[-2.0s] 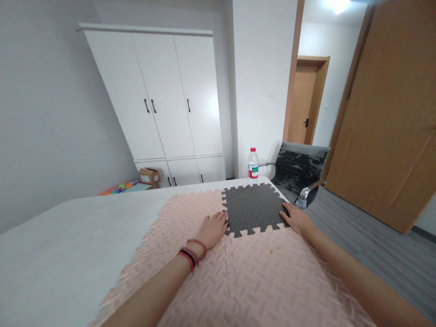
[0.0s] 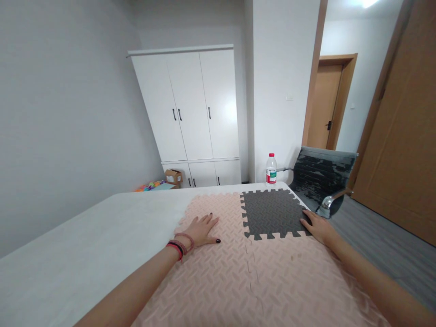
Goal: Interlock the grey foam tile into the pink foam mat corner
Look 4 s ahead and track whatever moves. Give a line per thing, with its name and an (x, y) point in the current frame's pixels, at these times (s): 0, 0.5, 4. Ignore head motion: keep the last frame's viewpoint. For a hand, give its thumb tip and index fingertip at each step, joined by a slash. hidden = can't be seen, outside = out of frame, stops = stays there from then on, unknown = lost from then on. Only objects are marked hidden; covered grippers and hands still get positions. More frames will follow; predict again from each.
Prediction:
grey foam tile: (273, 212) (273, 213) (153, 209)
pink foam tile: (296, 277) (296, 277) outside
left hand: (218, 242)/(218, 219) (202, 244)/(198, 223) outside
right hand: (302, 219)/(302, 211) (301, 220)/(302, 212) outside

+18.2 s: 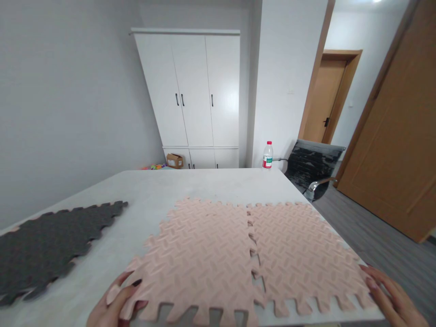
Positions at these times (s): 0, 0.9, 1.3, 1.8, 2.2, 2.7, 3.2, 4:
pink foam tile: (300, 247) (302, 249) (301, 249) (293, 257) (293, 258) (292, 257) (291, 258) (297, 259)
left hand: (142, 280)/(134, 273) (149, 278)/(141, 268) (145, 289)/(136, 273) (242, 271)/(246, 247) (256, 266)/(254, 245) (263, 270)/(254, 245) (264, 269)/(255, 245) (266, 288)/(264, 258)
right hand: (371, 288)/(364, 274) (372, 290)/(365, 274) (370, 290)/(364, 274) (278, 221)/(273, 210) (248, 212)/(245, 204) (246, 224)/(246, 206) (246, 228)/(247, 206) (248, 218)/(248, 207)

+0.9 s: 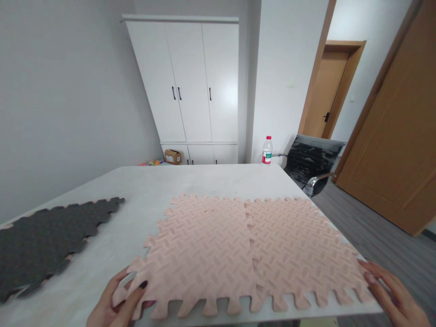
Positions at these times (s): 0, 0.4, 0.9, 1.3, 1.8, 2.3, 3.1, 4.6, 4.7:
pink foam tile: (300, 243) (300, 244) (292, 252) (291, 253) (290, 252) (289, 253) (295, 254) (287, 242) (287, 242)
pink foam tile: (203, 247) (205, 247) (198, 250) (198, 247) (198, 247) (199, 248) (200, 251) (199, 225) (199, 225)
left hand: (144, 276)/(136, 266) (141, 286)/(132, 270) (240, 268)/(244, 244) (255, 262)/(252, 242) (261, 267)/(253, 242) (263, 266)/(253, 241) (265, 284)/(263, 255) unknown
right hand: (370, 284)/(363, 268) (368, 285)/(362, 269) (277, 218)/(272, 207) (246, 208)/(244, 200) (244, 220)/(245, 202) (244, 224)/(246, 202) (247, 214)/(247, 203) (268, 197)/(262, 194) (276, 187)/(267, 190)

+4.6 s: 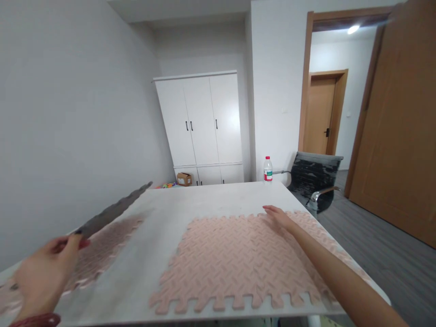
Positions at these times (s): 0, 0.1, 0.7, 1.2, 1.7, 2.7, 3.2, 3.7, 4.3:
right hand: (266, 208)/(262, 207) (271, 199)/(265, 203) (296, 193)/(298, 189) (295, 203)/(296, 197) (295, 204)/(294, 202) (282, 211)/(291, 205) (291, 210)/(293, 204) (300, 208)/(295, 203) (297, 210)/(294, 204)

